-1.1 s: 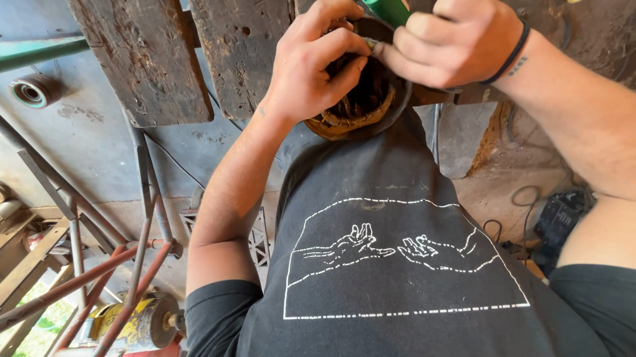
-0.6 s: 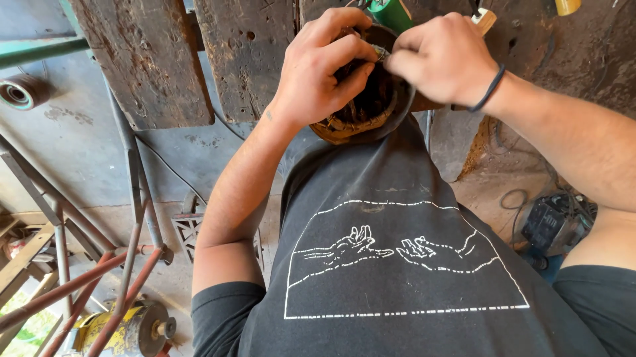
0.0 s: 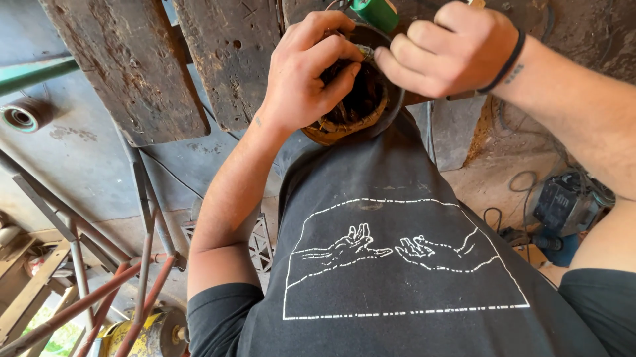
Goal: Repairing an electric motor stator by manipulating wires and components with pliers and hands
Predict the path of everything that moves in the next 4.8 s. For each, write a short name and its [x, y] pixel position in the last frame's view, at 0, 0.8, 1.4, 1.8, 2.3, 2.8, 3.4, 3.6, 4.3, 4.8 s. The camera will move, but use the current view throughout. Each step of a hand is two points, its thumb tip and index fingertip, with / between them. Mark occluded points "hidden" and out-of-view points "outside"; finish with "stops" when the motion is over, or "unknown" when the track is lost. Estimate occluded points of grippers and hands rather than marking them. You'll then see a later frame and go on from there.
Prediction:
thin stator wire: [369, 56] [373, 59] [384, 58] [384, 55] [380, 63] [364, 51] stops
left hand: [354, 64]/[357, 56] [355, 62]/[358, 54] [363, 58]/[366, 49] [361, 56]/[365, 47] [363, 57]/[356, 48] [357, 52]/[350, 51] [355, 53]/[358, 41] [357, 52]/[359, 46] [358, 54]/[351, 48] [357, 56]/[352, 50]
right hand: [388, 49]/[382, 48] [378, 60]/[392, 46] [391, 57]/[403, 45] [392, 55]/[408, 41] [393, 66]/[394, 71] [363, 57]/[367, 39] [356, 54]/[367, 51] [358, 53]/[368, 51] [362, 48]/[368, 44] [375, 51]/[367, 37]

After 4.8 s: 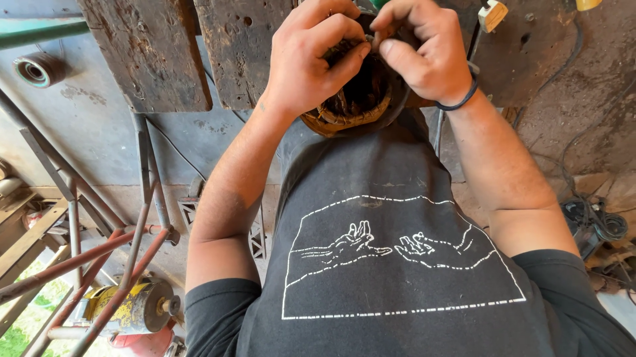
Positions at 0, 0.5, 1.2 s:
right hand: [384, 43]/[377, 27] [365, 45]/[373, 42] [372, 39]/[376, 40]

